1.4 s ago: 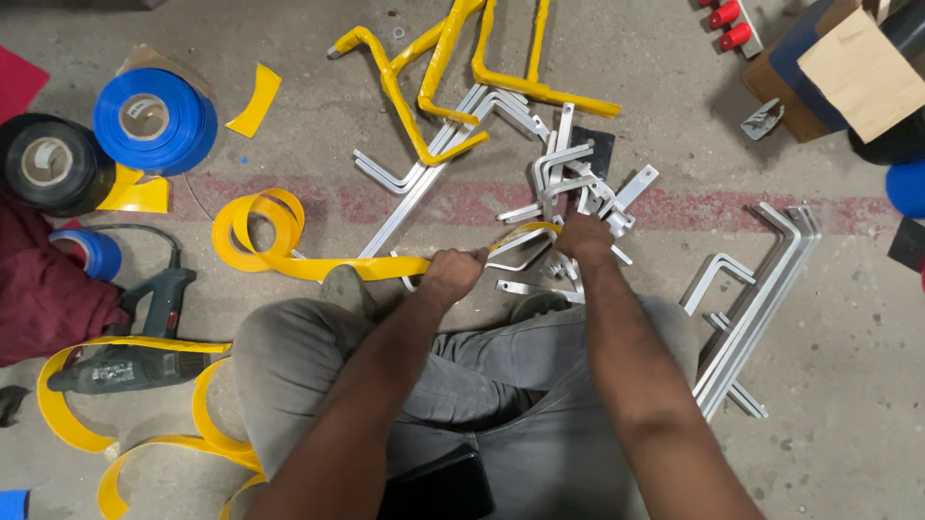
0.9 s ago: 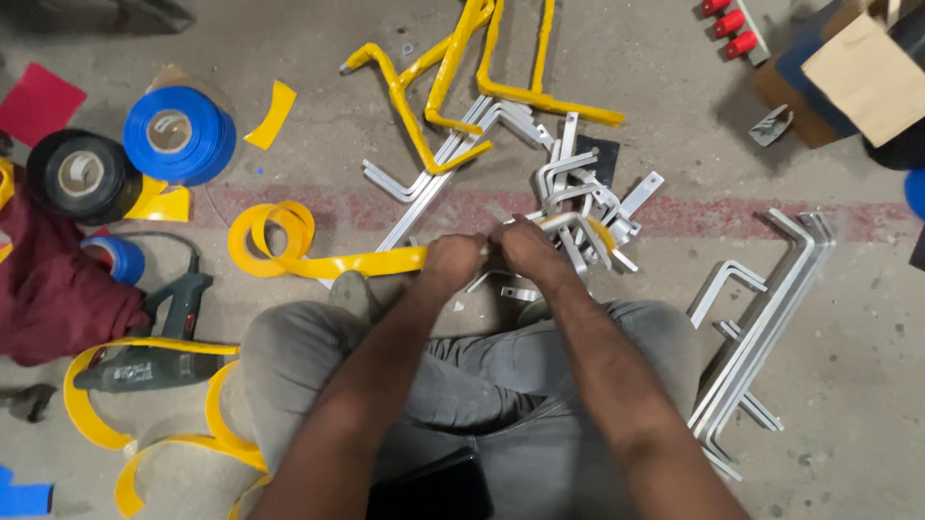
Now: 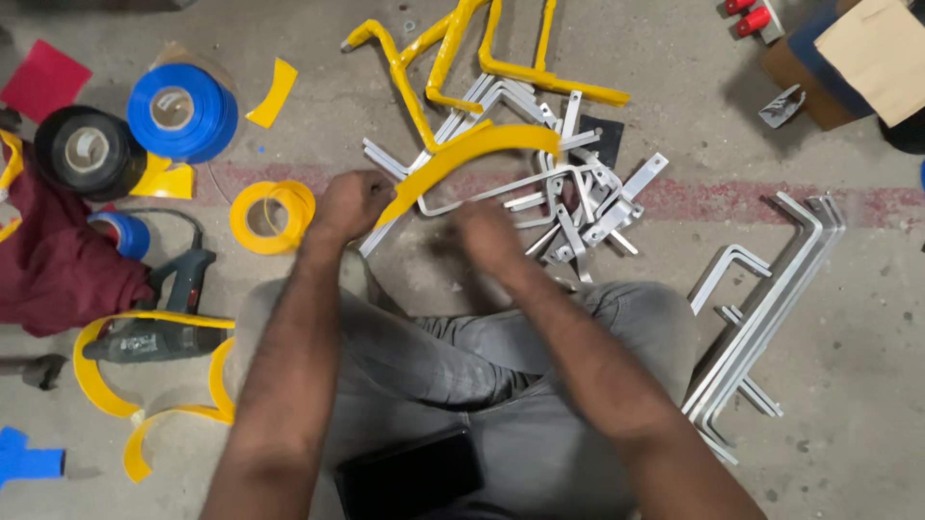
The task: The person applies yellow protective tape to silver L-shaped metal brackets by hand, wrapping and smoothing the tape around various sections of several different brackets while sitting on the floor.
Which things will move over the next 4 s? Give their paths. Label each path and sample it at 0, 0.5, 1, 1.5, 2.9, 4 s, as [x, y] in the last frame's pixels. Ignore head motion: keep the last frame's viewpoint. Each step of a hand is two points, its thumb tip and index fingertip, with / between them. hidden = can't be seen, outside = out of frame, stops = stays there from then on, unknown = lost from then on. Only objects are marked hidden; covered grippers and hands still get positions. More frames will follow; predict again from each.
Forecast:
yellow tape strip: [462, 147] [471, 190] [403, 246] [414, 263] [452, 254] [527, 238]
left hand: [391, 199]/[386, 194] [391, 204]/[392, 196] [393, 209]/[393, 204] [391, 208]/[394, 203] [442, 200]/[438, 199] [457, 223]/[453, 222]
right hand: [465, 228]/[457, 224] [463, 284]/[458, 283] [458, 290]/[452, 285] [457, 285]/[456, 284] [483, 223]/[489, 219] [470, 227]/[476, 227]

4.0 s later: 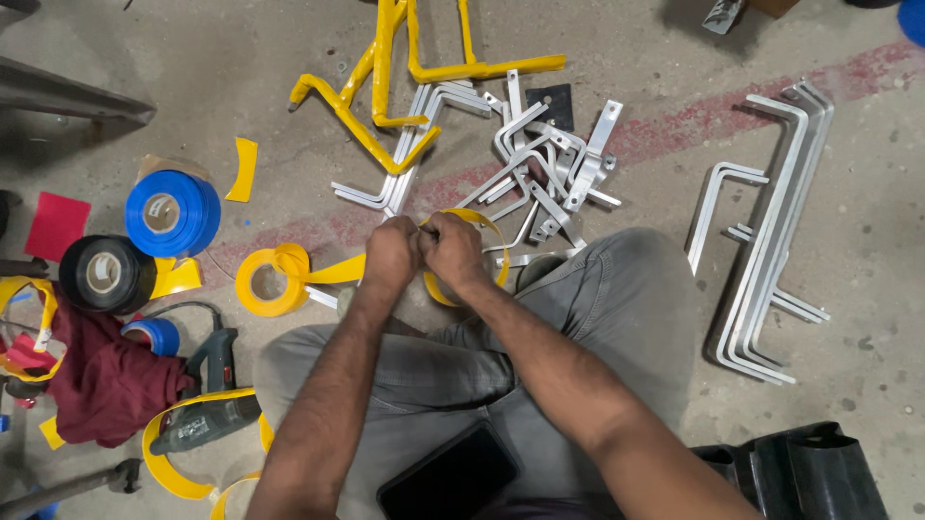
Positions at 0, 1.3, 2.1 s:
yellow tape strip: [484, 224] [468, 328] [414, 328]
left hand: [416, 233]/[412, 233] [404, 250]/[402, 253] [386, 238]/[384, 244]
right hand: [424, 233]/[430, 231] [423, 254]/[425, 245] [393, 255]/[399, 247]

